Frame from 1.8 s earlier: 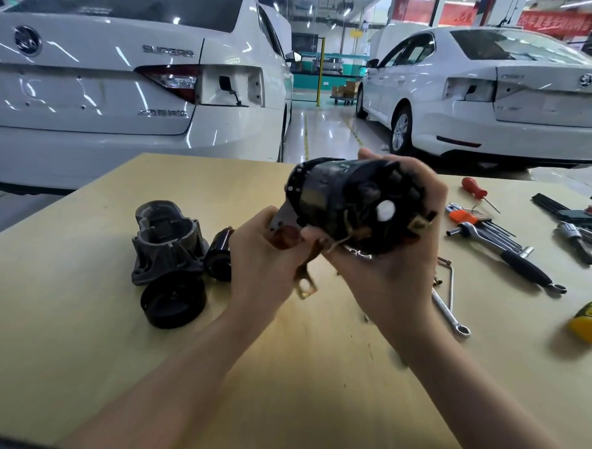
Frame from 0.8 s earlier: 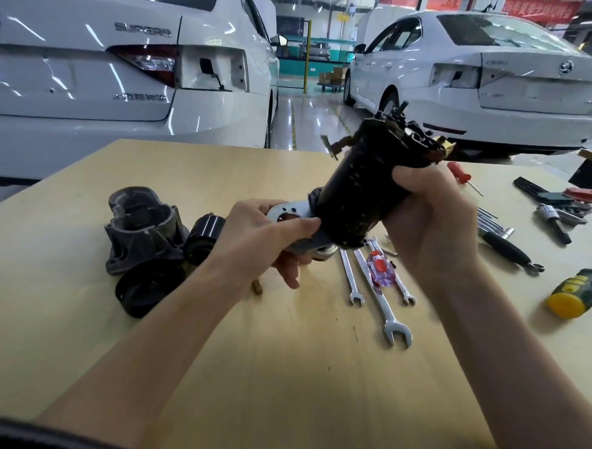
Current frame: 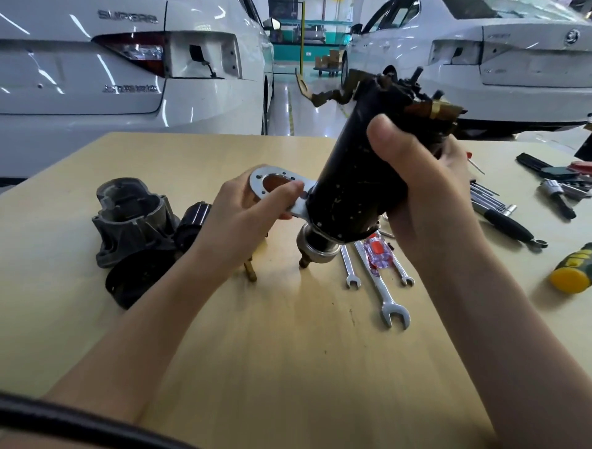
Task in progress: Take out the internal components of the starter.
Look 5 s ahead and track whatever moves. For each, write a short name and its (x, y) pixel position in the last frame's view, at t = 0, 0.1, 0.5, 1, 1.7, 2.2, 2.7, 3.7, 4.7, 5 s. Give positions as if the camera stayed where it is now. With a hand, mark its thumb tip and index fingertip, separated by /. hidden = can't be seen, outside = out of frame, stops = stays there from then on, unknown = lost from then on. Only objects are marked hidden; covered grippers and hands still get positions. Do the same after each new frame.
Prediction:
black cylindrical starter motor body: (375, 157) (374, 160) (368, 174) (361, 195) (371, 200) (393, 181) (388, 232) (388, 167) (390, 163) (363, 169)
pinion drive assembly with metal plate: (314, 231) (314, 234) (308, 254) (306, 265) (319, 257) (370, 225) (385, 183) (373, 218) (310, 209) (290, 196)
left hand: (299, 184)/(303, 192) (300, 184)/(314, 187) (302, 179)/(333, 235) (296, 200)/(325, 245) (305, 187)/(349, 259) (335, 201)/(352, 225) (335, 223)/(333, 216) (332, 233)/(329, 219) (357, 246)/(358, 218) (330, 254)/(330, 198)
right hand: (368, 135)/(363, 127) (370, 131)/(365, 129) (381, 111)/(356, 135) (349, 150)/(345, 168) (365, 150)/(361, 179) (394, 158)/(358, 174) (359, 188)/(341, 186) (384, 151)/(365, 173) (359, 150)/(424, 82) (314, 187)/(376, 114)

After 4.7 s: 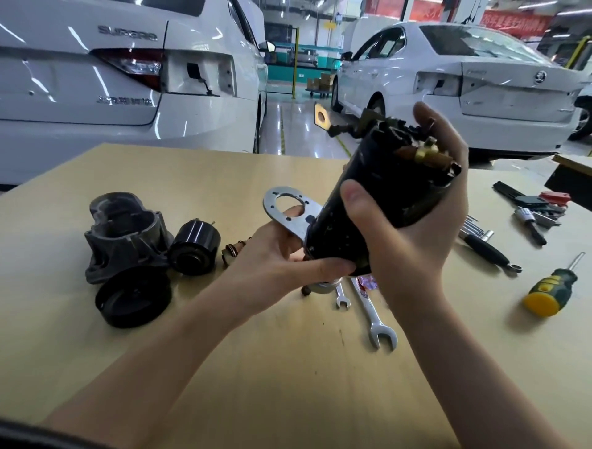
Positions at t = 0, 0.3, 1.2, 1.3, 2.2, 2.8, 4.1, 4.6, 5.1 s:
black cylindrical starter motor body: (381, 193) (356, 197) (360, 212) (360, 212) (354, 232) (343, 234) (337, 186) (325, 202) (312, 219)
pinion drive assembly with metal plate: (305, 231) (285, 217) (287, 257) (285, 254) (304, 288) (302, 304) (270, 268) (263, 247) (257, 225)
left hand: (350, 268)/(351, 241) (323, 274)/(323, 220) (287, 225)/(319, 214) (285, 231)/(314, 215) (252, 183)/(284, 231) (271, 171)/(256, 231) (272, 182)/(310, 183) unknown
right hand: (354, 181)/(411, 122) (311, 212)/(369, 148) (362, 196)/(347, 175) (363, 200)/(345, 170) (353, 185)/(345, 199) (334, 196)/(321, 215) (308, 219)/(315, 153) unknown

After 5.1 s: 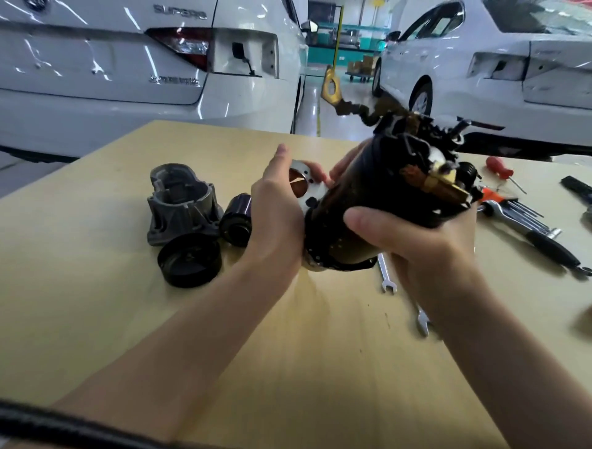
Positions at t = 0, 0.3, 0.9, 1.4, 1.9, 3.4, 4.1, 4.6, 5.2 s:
black cylindrical starter motor body: (384, 190) (383, 175) (423, 190) (416, 217) (422, 219) (401, 220) (424, 215) (408, 212) (408, 203)
pinion drive assembly with metal plate: (311, 199) (315, 198) (347, 243) (350, 265) (360, 266) (330, 272) (311, 267) (296, 254) (289, 249)
left hand: (288, 145)/(329, 181) (292, 148)/(328, 176) (371, 181)/(363, 197) (377, 206)/(363, 253) (395, 205)/(360, 237) (330, 184)/(327, 213) (304, 188)/(293, 212) (285, 176)/(272, 200) (289, 172)/(286, 199)
right hand: (339, 217)/(343, 180) (355, 186)/(359, 168) (426, 155)/(404, 162) (413, 155)/(403, 178) (419, 158)/(411, 181) (399, 162)/(385, 179) (442, 165)/(395, 180) (417, 167)/(384, 177) (356, 225)/(376, 160)

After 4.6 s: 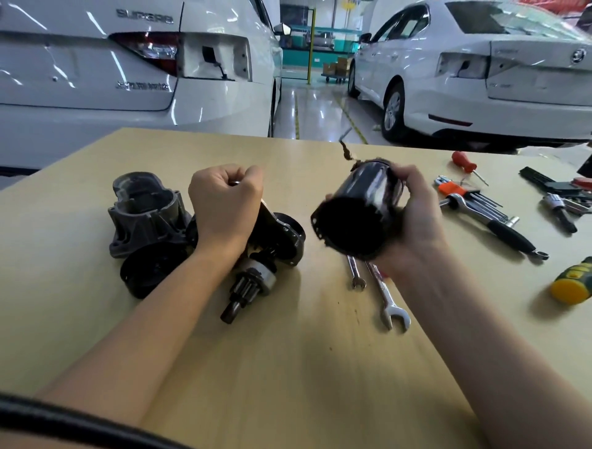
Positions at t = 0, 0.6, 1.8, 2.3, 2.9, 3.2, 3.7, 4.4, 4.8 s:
black cylindrical starter motor body: (359, 209) (341, 204) (364, 213) (337, 236) (337, 251) (334, 255) (330, 274) stops
pinion drive assembly with metal plate: (264, 257) (257, 253) (257, 255) (256, 246) (255, 249) (254, 250) (255, 220) (277, 223) (277, 216)
left hand: (251, 179)/(237, 205) (255, 175)/(252, 202) (241, 149)/(247, 151) (277, 265)/(228, 266) (273, 270)/(231, 274) (268, 265)/(229, 275) (247, 243)/(226, 277) (274, 264)/(263, 220) (274, 255)/(255, 212)
right hand: (377, 165)/(348, 176) (317, 224)/(333, 160) (387, 159)/(358, 174) (319, 184)/(331, 189) (319, 192)/(323, 211) (319, 197)/(322, 221) (343, 164)/(327, 173) (288, 274)/(279, 188) (288, 258)/(288, 174)

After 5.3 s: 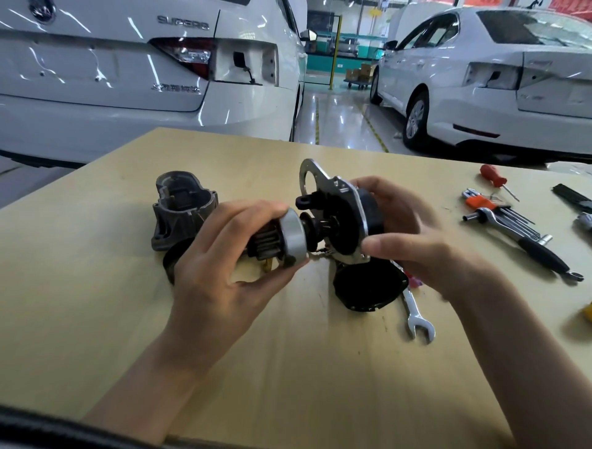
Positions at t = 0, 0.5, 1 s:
pinion drive assembly with metal plate: (322, 227) (331, 232) (304, 253)
left hand: (303, 251)/(280, 206) (304, 254)/(296, 208) (307, 290)/(281, 250)
right hand: (362, 246)/(333, 199) (366, 257)/(344, 200) (313, 253)/(325, 226)

